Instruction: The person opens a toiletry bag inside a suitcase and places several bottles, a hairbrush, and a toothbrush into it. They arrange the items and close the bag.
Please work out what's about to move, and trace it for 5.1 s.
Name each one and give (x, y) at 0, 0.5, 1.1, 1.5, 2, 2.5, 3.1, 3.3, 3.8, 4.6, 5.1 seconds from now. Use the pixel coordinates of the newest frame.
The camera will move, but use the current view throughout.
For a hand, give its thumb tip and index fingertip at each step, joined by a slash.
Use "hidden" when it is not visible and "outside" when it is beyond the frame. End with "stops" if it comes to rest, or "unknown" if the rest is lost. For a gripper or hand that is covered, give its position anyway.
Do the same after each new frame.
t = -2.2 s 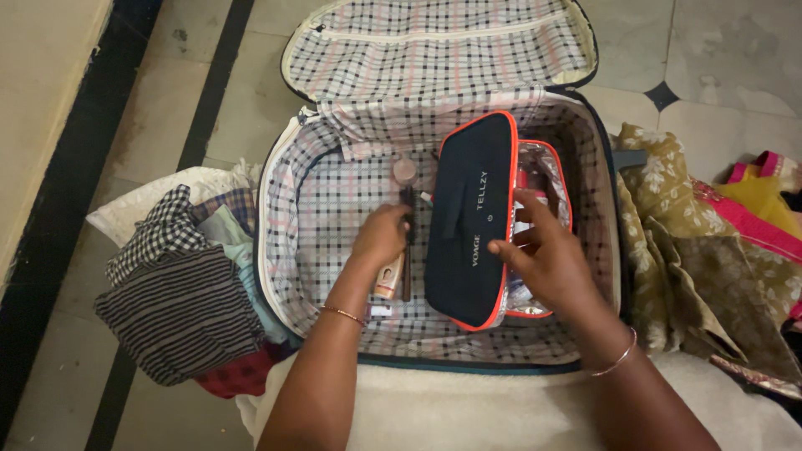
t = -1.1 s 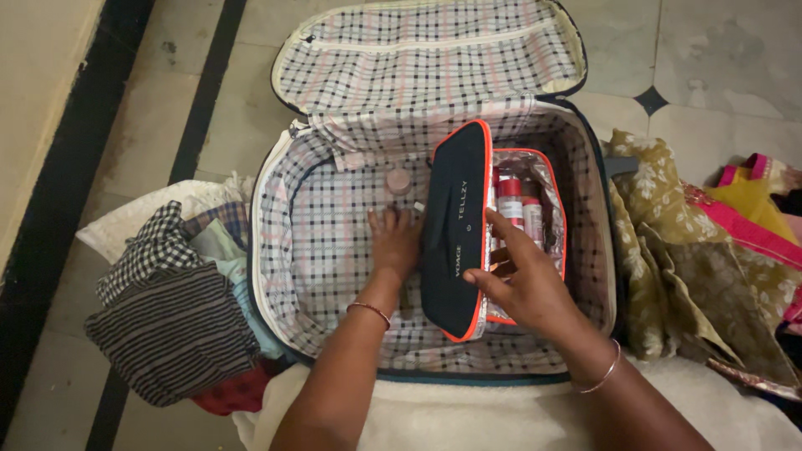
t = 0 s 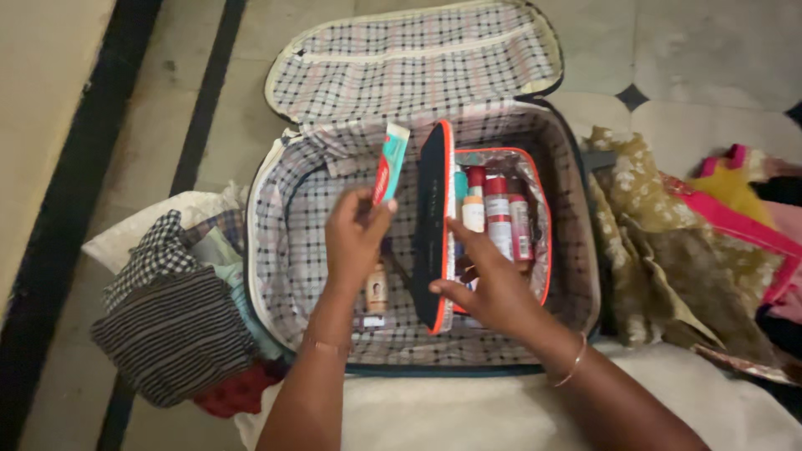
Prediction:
Colgate toothpaste tube: (390, 168) (456, 233) (526, 206) (539, 211) (535, 211) (528, 216) (526, 217) stops
dark round hairbrush: (396, 264) (396, 264) (396, 264) (396, 264) (396, 264) (396, 264) (396, 264) (396, 264) (396, 264) (384, 254) (352, 223)
left hand: (393, 209)/(383, 201) (435, 264)/(420, 241) (453, 268)/(445, 238) (449, 263)/(444, 239) (451, 264)/(444, 239) (450, 264)/(442, 240) (447, 262)/(439, 233) (441, 253)/(416, 204) (381, 217)/(367, 193) (392, 248)/(390, 232) (361, 220)/(356, 198)
right hand: (433, 291)/(451, 219) (448, 281)/(441, 243) (522, 209)/(528, 191) (542, 203)/(548, 173) (537, 203)/(545, 177) (531, 211)/(543, 198) (531, 209)/(531, 205) (504, 221)/(506, 201) (420, 310)/(435, 239) (432, 310)/(433, 249) (431, 310)/(425, 261)

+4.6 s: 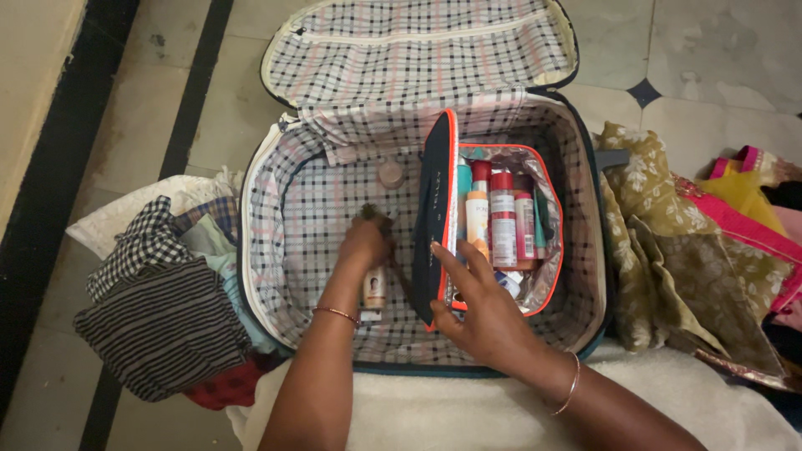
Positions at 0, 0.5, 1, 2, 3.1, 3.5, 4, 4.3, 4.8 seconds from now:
dark round hairbrush: (387, 248) (359, 221) (406, 230) (491, 173) (494, 212) stops
light blue toothbrush: (356, 268) (356, 268) (356, 268) (356, 268) (356, 268) (356, 268) (356, 268) (370, 243) (379, 227)
left hand: (392, 240)/(390, 222) (362, 211)/(358, 188) (400, 236)/(392, 212) (431, 228)/(417, 182) (430, 225)/(424, 187) (429, 225)/(425, 188) (399, 205)/(401, 172) (392, 226)/(395, 211) (378, 252)/(381, 242)
right hand: (435, 309)/(439, 245) (434, 308)/(429, 257) (423, 327)/(429, 285) (493, 249)/(486, 242) (509, 251)/(515, 234) (489, 247)/(505, 229) (419, 323)/(421, 261) (427, 326)/(432, 267) (426, 326)/(431, 269)

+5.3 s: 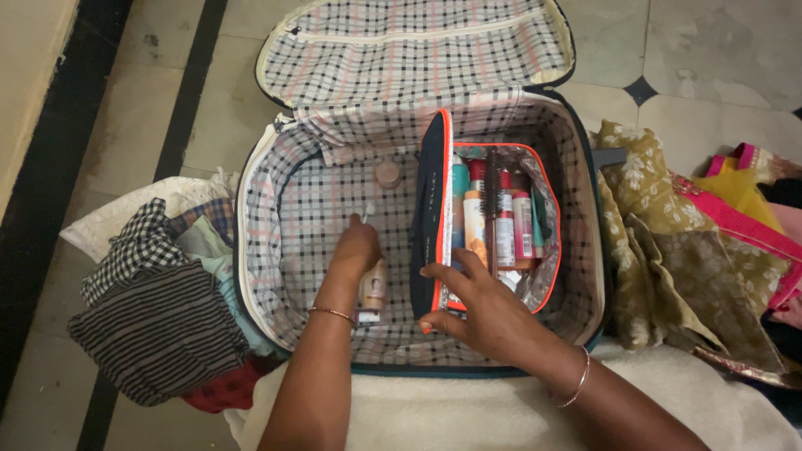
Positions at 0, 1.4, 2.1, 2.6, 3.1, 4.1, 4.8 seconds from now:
light blue toothbrush: (365, 219) (410, 229) (424, 220) (421, 226) (492, 188) (485, 206) (474, 209)
small peach bottle with red cap: (373, 283) (373, 283) (373, 283) (373, 283) (373, 283) (400, 275) (404, 217)
left hand: (377, 251)/(369, 239) (412, 223)/(411, 207) (397, 207)/(396, 192) (405, 210)/(401, 191) (419, 225)/(413, 208) (404, 258)/(391, 241) (376, 201)/(384, 185)
right hand: (423, 327)/(427, 270) (431, 304)/(433, 272) (442, 293)/(445, 276) (440, 291)/(431, 283) (472, 259)/(485, 215) (428, 298)/(464, 229) (430, 298)/(457, 239)

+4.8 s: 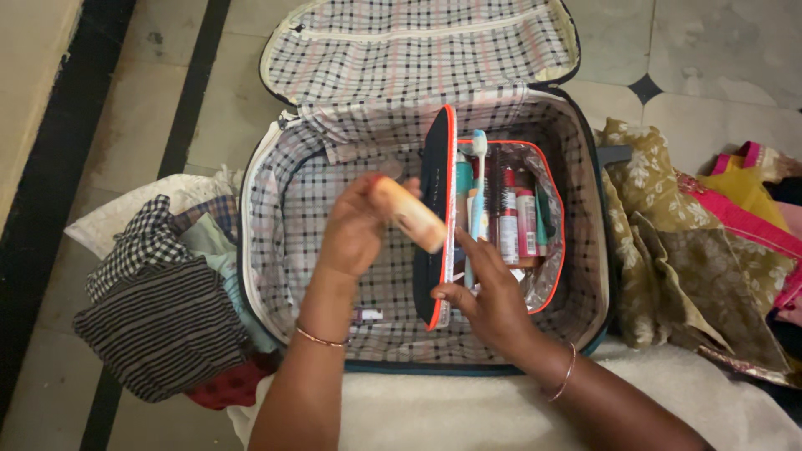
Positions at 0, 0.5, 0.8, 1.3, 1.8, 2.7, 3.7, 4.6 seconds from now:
light blue toothbrush: (477, 205) (476, 204) (588, 148) (541, 169) (540, 165) (476, 201) (466, 197) (465, 201)
small peach bottle with red cap: (407, 213) (449, 230) (520, 198) (527, 220) (521, 226) (528, 221) stops
small round pink jar: (390, 170) (390, 170) (390, 170) (390, 170) (390, 170) (390, 170) hidden (392, 237)
left hand: (378, 197)/(386, 181) (429, 224)/(425, 195) (436, 222)/(423, 205) (435, 220)/(422, 206) (434, 219)/(423, 205) (397, 206)/(394, 187) (386, 193)/(384, 167) (411, 234)/(402, 241)
right hand: (432, 295)/(460, 236) (467, 258)/(466, 239) (547, 216)/(558, 186) (545, 214)/(533, 198) (533, 205)/(526, 186) (455, 272)/(466, 232) (451, 271)/(461, 236) (447, 278)/(456, 241)

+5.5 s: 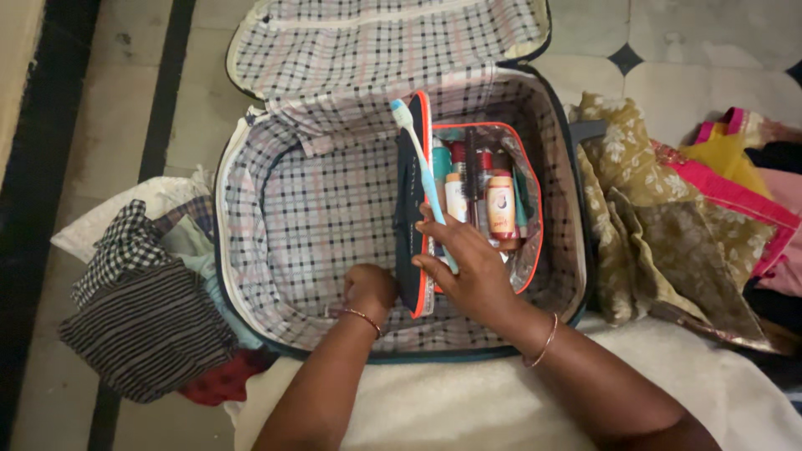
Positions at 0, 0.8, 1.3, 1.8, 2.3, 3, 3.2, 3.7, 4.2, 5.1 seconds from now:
navy toiletry bag with orange trim: (465, 205) (463, 203) (410, 213) stops
light blue toothbrush: (427, 183) (412, 184) (451, 143) (496, 121) (620, 112) (521, 180) (511, 209) (502, 220) (494, 209) (494, 209)
small round pink jar: hidden (246, 210) (291, 223) (389, 218) (384, 210) (415, 260) (416, 262) (418, 249) (428, 254) (441, 258)
purple nail polish bottle with white cap: (338, 311) (289, 186) (334, 189) (427, 206) (414, 190) (432, 233) (431, 237) (433, 225) (451, 225) hidden
left hand: (385, 290)/(380, 289) (276, 201)/(264, 192) (302, 182)/(298, 170) (406, 184)/(406, 183) (391, 170)/(390, 168) (411, 224)/(410, 223) (416, 225)/(413, 224) (420, 215)/(416, 213) (440, 216)/(438, 214) (452, 223)/(452, 219)
right hand: (415, 263)/(422, 223) (410, 272)/(412, 237) (473, 227)/(464, 186) (514, 185)/(505, 169) (600, 166)/(593, 153) (529, 206)/(536, 186) (522, 229)/(518, 202) (518, 224)/(522, 225) (510, 213)/(510, 190) (502, 250)/(497, 244)

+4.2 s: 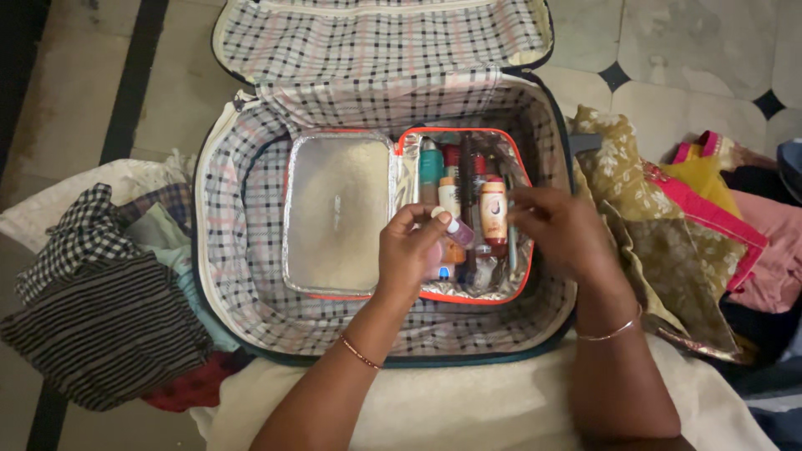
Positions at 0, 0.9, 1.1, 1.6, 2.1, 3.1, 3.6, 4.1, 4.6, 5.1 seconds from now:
small round pink jar: (432, 256) (446, 261) (444, 261) (445, 257) (446, 252) (485, 217) (472, 227) (439, 241) (433, 275) hidden
purple nail polish bottle with white cap: (454, 227) hidden hidden (503, 271) stops
left hand: (446, 217)/(442, 214) (458, 225)/(457, 220) (458, 225)/(457, 221) (451, 220)/(455, 220) (435, 215)/(440, 210) (445, 246)/(440, 241) (427, 305)/(433, 280) (430, 313)/(428, 288) (389, 252)/(371, 234) (323, 217)/(272, 192)
right hand: (517, 218)/(517, 195) (502, 254)/(496, 248) (503, 263)/(498, 253) (517, 222)/(517, 215) (475, 258)/(467, 239) (477, 239)/(484, 194) (462, 250)/(466, 211) (440, 261)/(441, 226) (448, 287)/(429, 265) (424, 277)/(426, 267)

